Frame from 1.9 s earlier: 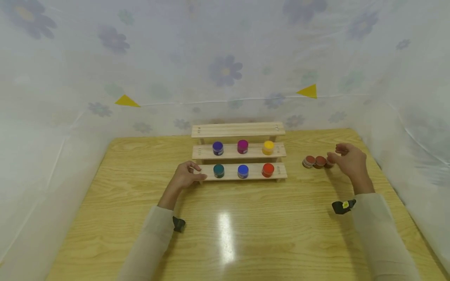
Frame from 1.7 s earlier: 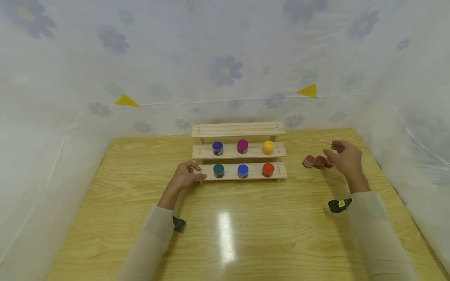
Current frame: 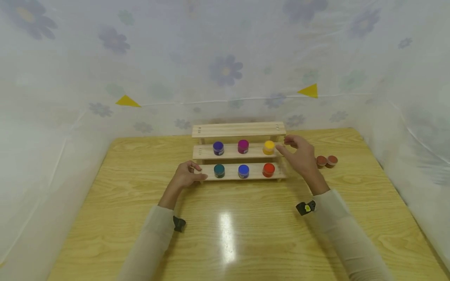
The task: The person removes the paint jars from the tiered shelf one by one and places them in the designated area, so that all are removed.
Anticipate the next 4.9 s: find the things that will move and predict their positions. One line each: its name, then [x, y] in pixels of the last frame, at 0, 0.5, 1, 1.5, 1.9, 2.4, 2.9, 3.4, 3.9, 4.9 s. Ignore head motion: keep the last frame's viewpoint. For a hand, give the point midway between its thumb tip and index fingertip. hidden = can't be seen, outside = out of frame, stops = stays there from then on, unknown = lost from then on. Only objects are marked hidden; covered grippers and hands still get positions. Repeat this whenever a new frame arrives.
yellow paint jar: [269, 148] [269, 148] [269, 147] [273, 146] [280, 145] [292, 147] [302, 152] [307, 158] [312, 165] [313, 170]
right hand: [283, 142] [274, 146] [270, 146] [275, 145] [282, 144] [293, 147] [304, 152] [309, 158] [314, 165] [317, 170]

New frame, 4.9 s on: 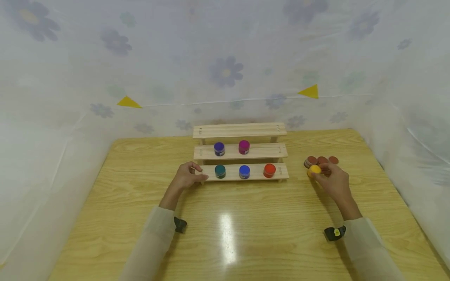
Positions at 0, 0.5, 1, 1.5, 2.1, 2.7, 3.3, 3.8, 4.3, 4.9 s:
magenta paint jar: [244, 147] [244, 147] [244, 147] [244, 147] [244, 147] [244, 147] [244, 147] [244, 147] [246, 146] [261, 147]
right hand: [317, 170] [317, 170] [319, 165] [311, 155] [290, 147] [266, 148] [250, 148] [245, 147] [248, 147] [264, 148]

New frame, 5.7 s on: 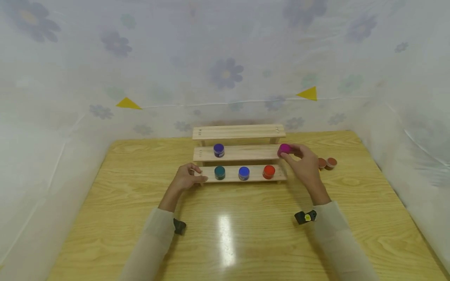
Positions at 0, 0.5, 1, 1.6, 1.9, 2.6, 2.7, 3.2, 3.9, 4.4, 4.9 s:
magenta paint jar: [284, 150] [300, 155] [313, 158] [325, 164] [328, 166] [326, 171] stops
right hand: [287, 150] [303, 155] [317, 159] [329, 165] [330, 167] [330, 171] [330, 172] [329, 172] [330, 161] [314, 150] [290, 142]

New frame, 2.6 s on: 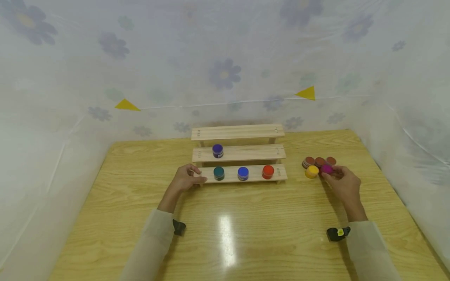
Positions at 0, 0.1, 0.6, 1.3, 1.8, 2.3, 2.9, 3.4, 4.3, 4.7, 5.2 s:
right hand: [330, 171] [329, 171] [328, 172] [329, 160] [313, 149] [289, 142] [265, 142] [244, 143] [221, 150] [220, 150] [223, 151]

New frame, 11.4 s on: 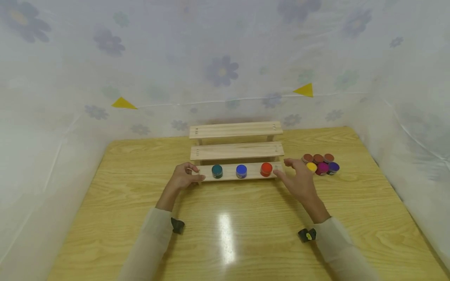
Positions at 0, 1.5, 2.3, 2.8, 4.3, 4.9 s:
bright red paint jar: [266, 169] [286, 168] [311, 173] [315, 177] stops
right hand: [282, 167] [287, 169] [312, 175] [317, 178] [280, 167] [257, 168]

